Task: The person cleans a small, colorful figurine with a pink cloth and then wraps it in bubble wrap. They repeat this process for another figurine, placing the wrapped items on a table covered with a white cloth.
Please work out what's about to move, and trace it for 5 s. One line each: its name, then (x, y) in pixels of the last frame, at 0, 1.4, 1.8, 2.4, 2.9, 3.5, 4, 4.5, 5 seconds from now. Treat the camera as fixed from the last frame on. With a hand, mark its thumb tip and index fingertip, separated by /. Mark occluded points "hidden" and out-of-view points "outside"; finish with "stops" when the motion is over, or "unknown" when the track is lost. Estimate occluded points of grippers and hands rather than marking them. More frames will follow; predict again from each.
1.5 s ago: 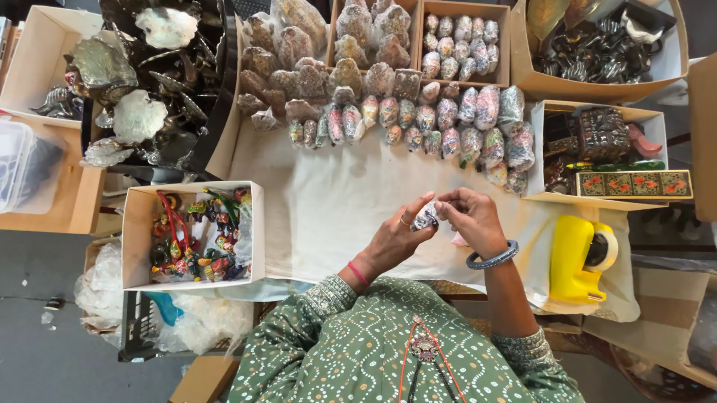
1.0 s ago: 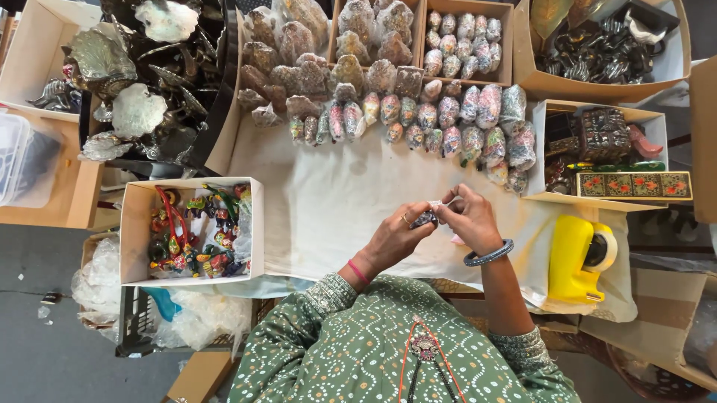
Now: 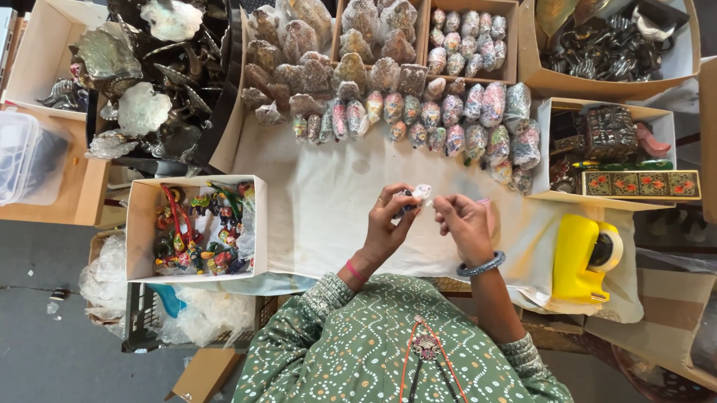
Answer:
white and blue figurine in bubble wrap: (417, 198) (414, 197) (421, 200) (418, 208) (414, 205) (409, 201) (400, 199) (390, 206) (401, 206)
left hand: (417, 210)/(417, 202) (390, 191)/(410, 174) (404, 217)/(400, 189) (415, 226)/(412, 205) (406, 207)/(404, 201) (404, 211)/(401, 200) (393, 204)/(389, 199) (383, 214)/(377, 206) (393, 210)/(387, 204)
right hand: (441, 200)/(438, 207) (418, 207)/(420, 183) (431, 207)/(430, 187) (435, 215)/(425, 194) (424, 212)/(418, 193) (418, 209)/(420, 191) (417, 215)/(430, 186) (612, 308)/(610, 308) (602, 294)/(601, 297)

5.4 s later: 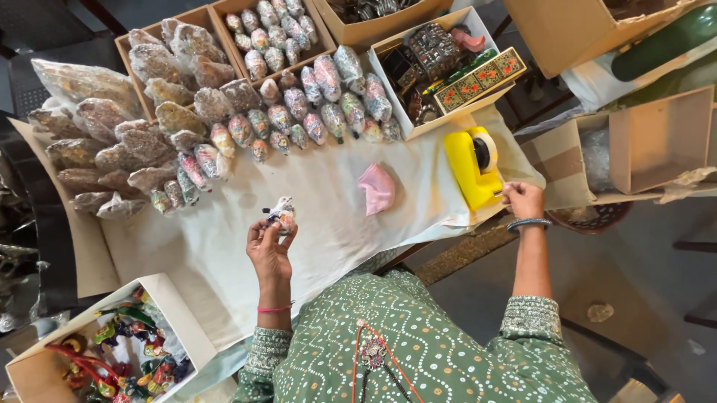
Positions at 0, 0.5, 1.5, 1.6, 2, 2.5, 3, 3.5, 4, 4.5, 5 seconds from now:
white and blue figurine in bubble wrap: (281, 216) (281, 207) (274, 205) (275, 204) (278, 199) (282, 195) (274, 195) (276, 201) (266, 205) (260, 206) (263, 213)
left hand: (275, 225)/(266, 223) (277, 215)/(268, 212) (278, 204)/(273, 205) (278, 205)/(272, 206) (272, 206)/(266, 204) (272, 203)/(265, 201) (276, 208)/(255, 195) (264, 208)/(276, 198) (265, 209)/(269, 202) (267, 211)/(262, 203) (268, 215)/(261, 209)
right hand: (505, 185)/(504, 186) (506, 202)/(504, 201) (281, 201)/(284, 197) (283, 198)/(285, 192) (276, 199)/(275, 169) (284, 192)/(286, 172) (287, 195)/(277, 173) (284, 198)/(274, 176) (279, 217)/(275, 206) (276, 213)/(269, 207) (284, 213)/(269, 204)

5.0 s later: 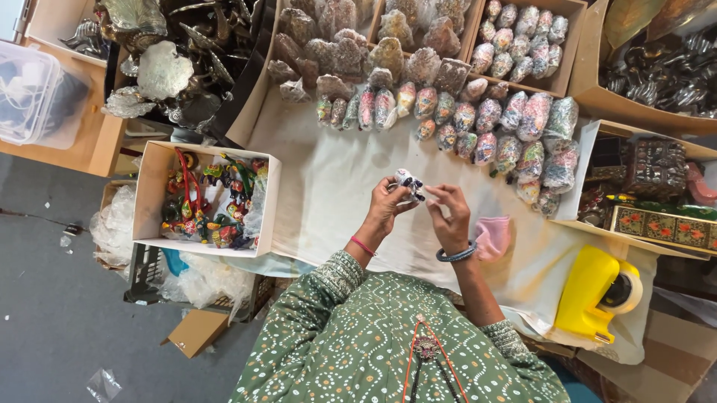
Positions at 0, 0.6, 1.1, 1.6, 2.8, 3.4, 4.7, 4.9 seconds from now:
white and blue figurine in bubble wrap: (409, 186) (408, 186) (407, 185) (407, 182) (409, 184) (411, 186) (429, 195) (435, 197)
left hand: (407, 189)/(404, 179) (408, 189)/(403, 179) (409, 189)/(402, 179) (414, 187)/(399, 176) (412, 185)/(405, 176) (412, 189)/(409, 179) (431, 206)/(426, 168) (429, 212)/(435, 170)
right hand: (430, 201)/(428, 186) (426, 203)/(427, 189) (417, 202)/(420, 197) (418, 198)/(424, 196) (437, 203)/(442, 190) (425, 205)/(422, 197) (431, 205)/(445, 175) (433, 206)/(441, 176)

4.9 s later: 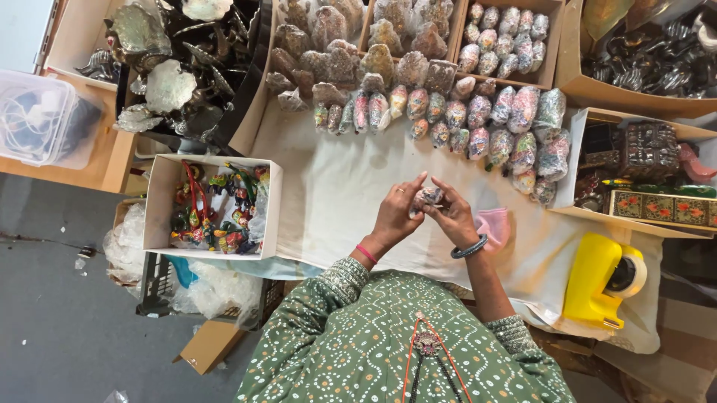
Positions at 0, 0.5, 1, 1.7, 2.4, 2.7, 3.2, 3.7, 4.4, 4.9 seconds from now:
white and blue figurine in bubble wrap: (427, 198) (436, 195) (427, 201) (408, 184) (393, 171) (393, 174) (394, 179) (393, 177) (403, 135) (406, 126)
left hand: (421, 212)/(423, 171) (421, 199)/(418, 190) (420, 205)/(418, 194) (397, 196)/(397, 186) (395, 179)/(391, 173) (395, 183)/(389, 177) (391, 178)/(392, 179) (393, 179)/(391, 180) (405, 140)/(401, 137) (405, 129)/(404, 125)
right hand: (425, 207)/(432, 178) (443, 198)/(450, 183) (425, 210)/(437, 194) (401, 188)/(422, 172) (388, 186)/(402, 161) (387, 191)/(401, 168) (388, 192)/(401, 171) (386, 191)/(400, 169) (450, 188)/(462, 178) (449, 186)/(456, 179)

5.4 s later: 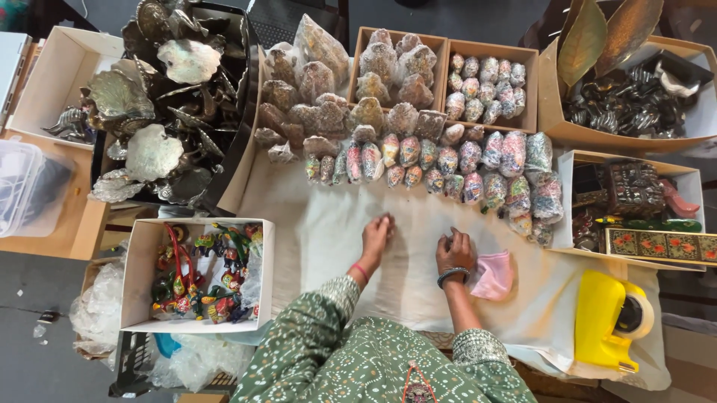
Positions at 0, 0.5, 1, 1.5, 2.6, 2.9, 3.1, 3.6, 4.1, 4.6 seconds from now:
pink cloth: (492, 275) (492, 275) (391, 286) (369, 238) (417, 250) (421, 250) (423, 250) (427, 250) (427, 257) (429, 250)
green, red and yellow painted figurine: hidden hidden hidden hidden hidden hidden (184, 227) (174, 253) (386, 246) (393, 236)
left hand: (387, 218)/(391, 216) (373, 257)/(380, 253) (374, 290)/(377, 278) (264, 299)/(260, 288) (190, 250)/(187, 243) (192, 239)/(178, 220) (194, 236)/(187, 222) (187, 251)/(169, 247) (395, 253)/(387, 241) (398, 244)/(393, 227)
right hand: (444, 236)/(450, 228) (450, 261)/(456, 246) (406, 290)/(394, 276) (377, 249)/(364, 237) (408, 261)/(413, 246) (411, 263)/(416, 248) (413, 261)/(418, 247) (418, 261)/(423, 247) (421, 267)/(423, 253) (425, 256)/(429, 242)

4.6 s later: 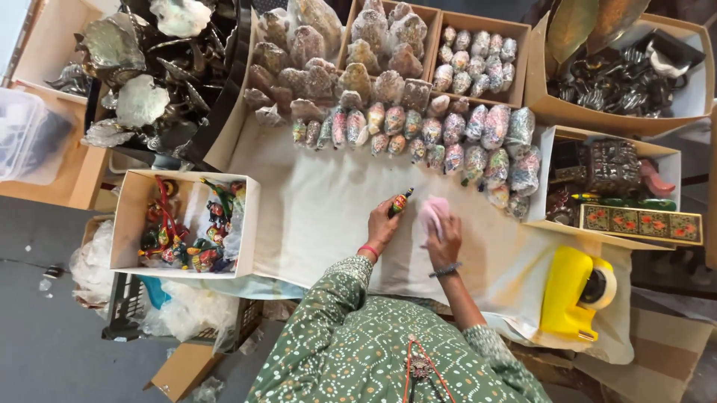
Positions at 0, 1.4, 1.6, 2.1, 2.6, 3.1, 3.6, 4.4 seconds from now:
pink cloth: (434, 215) (428, 215) (426, 218) (416, 210) (407, 219) (415, 207) (439, 203) (444, 211)
green, red and yellow painted figurine: (399, 203) (413, 217) (410, 211) (399, 204) (389, 197) (397, 204) (409, 207) (425, 207)
left hand: (403, 211)/(399, 194) (414, 198)/(414, 204) (406, 198)/(417, 203) (397, 185)/(420, 194) (370, 175)/(403, 180) (382, 176)/(409, 182) (400, 191)/(412, 184) (430, 210)/(434, 198)
right hand: (430, 220)/(434, 207) (414, 218)/(424, 208) (415, 219)/(429, 213) (420, 210)/(415, 199) (408, 227)/(408, 215) (398, 218)/(409, 192) (444, 191)/(441, 189) (445, 198)/(446, 193)

